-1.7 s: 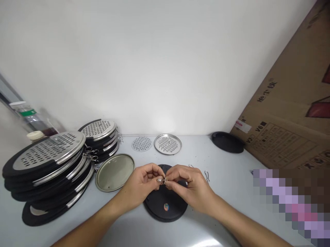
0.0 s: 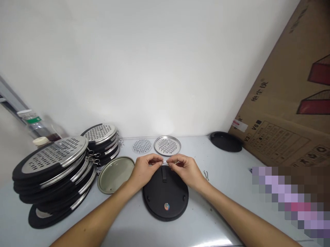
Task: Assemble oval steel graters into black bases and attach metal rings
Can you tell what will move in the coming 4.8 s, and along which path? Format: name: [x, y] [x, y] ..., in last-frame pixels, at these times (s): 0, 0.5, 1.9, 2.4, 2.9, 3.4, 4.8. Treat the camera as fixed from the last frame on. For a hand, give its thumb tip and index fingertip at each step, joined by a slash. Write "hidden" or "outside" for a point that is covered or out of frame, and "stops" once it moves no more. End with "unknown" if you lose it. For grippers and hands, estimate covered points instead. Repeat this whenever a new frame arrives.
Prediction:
left hand: [162, 161]/[164, 161] [158, 165]/[163, 164] [159, 172]/[167, 164] [158, 173]/[166, 165] [156, 173]/[166, 169] [159, 167]/[162, 167] [158, 171]/[166, 165]
right hand: [170, 163]/[167, 162] [170, 167]/[163, 166] [169, 166]/[162, 164] [168, 166]/[162, 167] stops

